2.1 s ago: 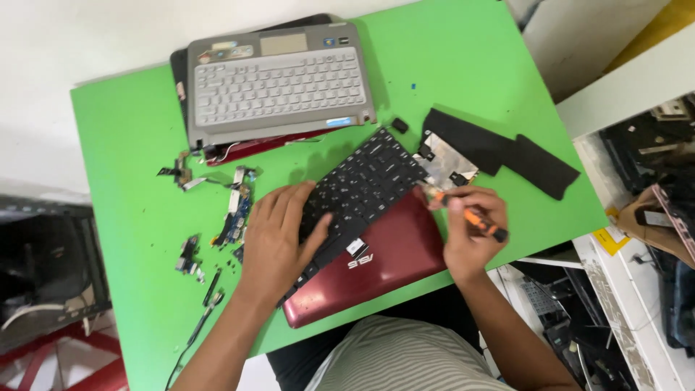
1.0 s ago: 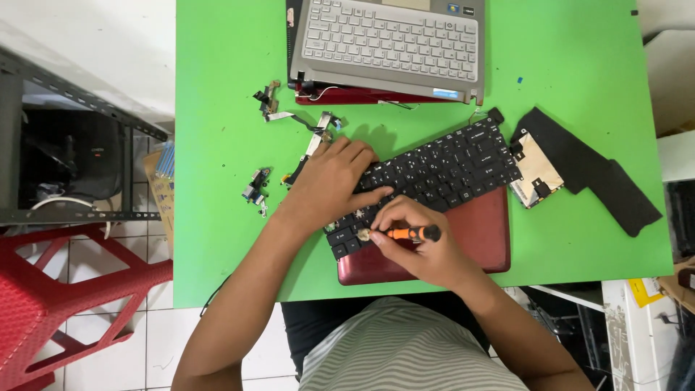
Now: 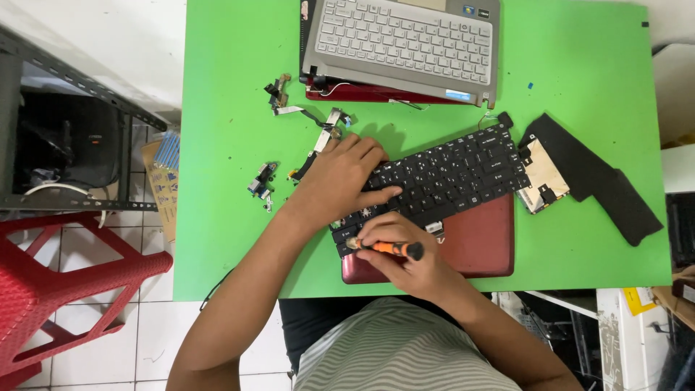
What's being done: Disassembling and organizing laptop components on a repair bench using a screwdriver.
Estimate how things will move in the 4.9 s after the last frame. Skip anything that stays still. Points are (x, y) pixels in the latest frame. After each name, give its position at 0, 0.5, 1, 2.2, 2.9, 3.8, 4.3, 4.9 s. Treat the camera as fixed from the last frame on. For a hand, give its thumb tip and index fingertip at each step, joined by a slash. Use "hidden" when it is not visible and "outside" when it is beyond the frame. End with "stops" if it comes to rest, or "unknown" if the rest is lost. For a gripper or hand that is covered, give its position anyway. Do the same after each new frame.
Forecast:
orange and black screwdriver: (387, 248) (395, 249) (391, 251) (439, 192) (433, 195) (424, 217) (425, 209) (419, 207)
left hand: (395, 194)/(383, 161) (396, 195)/(383, 163) (395, 195)/(382, 164) (390, 169)/(386, 163) stops
right hand: (358, 249)/(364, 241) (366, 248)/(370, 244) (363, 249)/(367, 246) (418, 191)/(423, 189) (410, 195)/(413, 192) (394, 215)/(403, 211) (400, 205)/(406, 206) (397, 208)/(399, 207)

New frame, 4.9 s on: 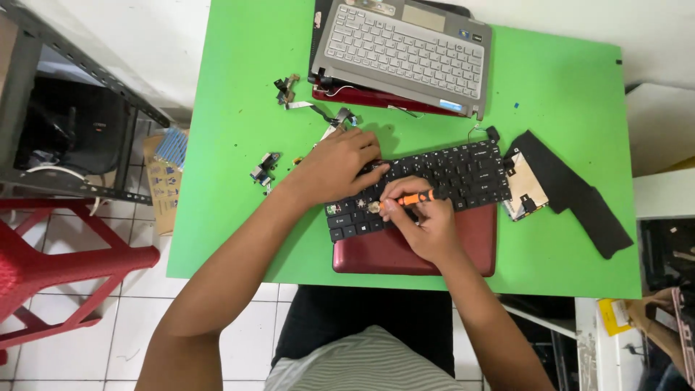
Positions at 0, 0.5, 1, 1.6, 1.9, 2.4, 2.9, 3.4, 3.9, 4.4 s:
orange and black screwdriver: (408, 200) (408, 213) (414, 204) (415, 202) (417, 198) (431, 184) (415, 171) (415, 177) (401, 180) (403, 181)
right hand: (388, 200)/(391, 199) (384, 211)/(386, 208) (393, 203)/(394, 202) (394, 202)/(395, 202) (397, 198)/(400, 198) (414, 180)/(416, 181) (398, 167)/(402, 168) (392, 172)/(397, 173) (382, 182)/(384, 185) (383, 179)/(385, 184)

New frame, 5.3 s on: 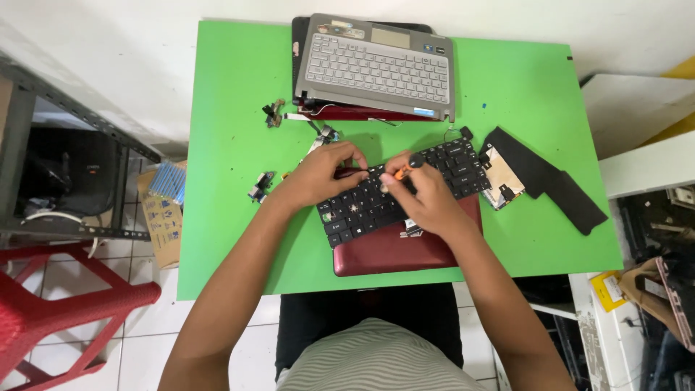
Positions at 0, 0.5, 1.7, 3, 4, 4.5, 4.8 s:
orange and black screwdriver: (401, 174) (416, 166) (428, 162) (414, 146) (398, 160) (424, 146) (418, 148)
left hand: (365, 180)/(363, 168) (365, 179)/(364, 168) (363, 178)/(365, 169) (372, 176)/(370, 168) (377, 196)/(379, 178) (378, 196)/(384, 177) (378, 193)/(385, 176)
right hand: (385, 177)/(387, 178) (403, 165)/(401, 169) (414, 161)/(412, 166) (396, 151)/(401, 158) (384, 162)/(385, 170) (408, 150)/(407, 159) (401, 154)/(405, 161)

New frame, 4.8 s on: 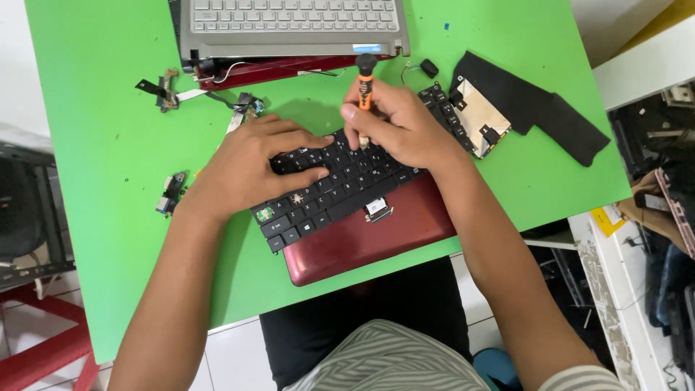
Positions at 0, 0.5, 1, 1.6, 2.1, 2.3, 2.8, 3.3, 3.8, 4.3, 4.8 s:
orange and black screwdriver: (365, 100) (345, 122) (362, 103) (376, 92) (362, 105) (362, 104) (389, 80) (380, 86) (382, 81) (373, 92) (379, 89)
right hand: (343, 112)/(352, 122) (330, 130)/(336, 131) (343, 113)/(349, 125) (357, 105)/(362, 116) (347, 110)/(352, 113) (345, 110)/(351, 111) (371, 85)/(373, 98) (363, 93)/(370, 108) (372, 91)/(377, 108) (363, 101)/(368, 114) (362, 100)/(375, 115)

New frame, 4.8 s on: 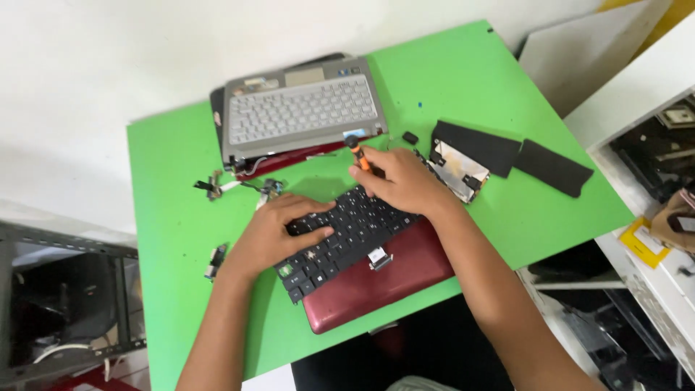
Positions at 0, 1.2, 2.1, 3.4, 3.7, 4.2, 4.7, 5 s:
black laptop keyboard: (358, 228) (355, 230) (358, 230) (370, 249) (379, 253) (361, 261) (368, 241) (370, 246)
orange and black screwdriver: (363, 163) (355, 193) (382, 147) (466, 95) (449, 117) (390, 141) stops
small black cloth piece: (554, 168) (554, 168) (554, 168) (554, 168) (554, 168) (554, 168) (537, 180) (487, 187)
left hand: (333, 232)/(335, 211) (320, 217)/(326, 207) (315, 230)/(292, 207) (372, 316)/(355, 328) (366, 326)/(346, 288) (287, 342)/(301, 309) (303, 267)/(296, 236) (332, 249)/(332, 214)
right hand: (351, 173)/(364, 182) (330, 211)/(331, 213) (358, 167)/(362, 157) (450, 96)/(455, 99) (441, 135)/(437, 130) (496, 137)/(487, 133) (531, 177)/(532, 165) (484, 191)/(484, 179)

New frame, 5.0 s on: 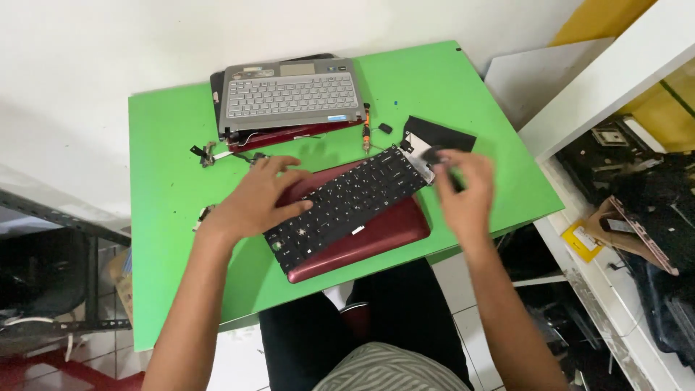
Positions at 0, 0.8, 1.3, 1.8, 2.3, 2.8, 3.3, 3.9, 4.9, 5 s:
black laptop keyboard: (342, 206) (329, 215) (314, 214) stops
small black cloth piece: (441, 163) (358, 186) (384, 180) (392, 193) (387, 181) (383, 182) (376, 191) (370, 198) (362, 213) (357, 201)
left hand: (309, 205)/(311, 177) (330, 188)/(334, 181) (315, 200)/(330, 190) (354, 213)/(350, 186) (353, 213)/(344, 188) (352, 212)/(347, 188) (357, 220)/(356, 192) (356, 218)/(354, 189) (345, 188)/(352, 177) (344, 187)/(353, 175)
right hand: (439, 168)/(439, 156) (356, 198)/(352, 199) (374, 180)/(372, 177) (384, 194)/(379, 192) (376, 181)/(370, 180) (390, 201)/(372, 191) (396, 206)/(374, 190) (376, 210)/(354, 194) (375, 222)/(361, 213) (372, 212)/(359, 206)

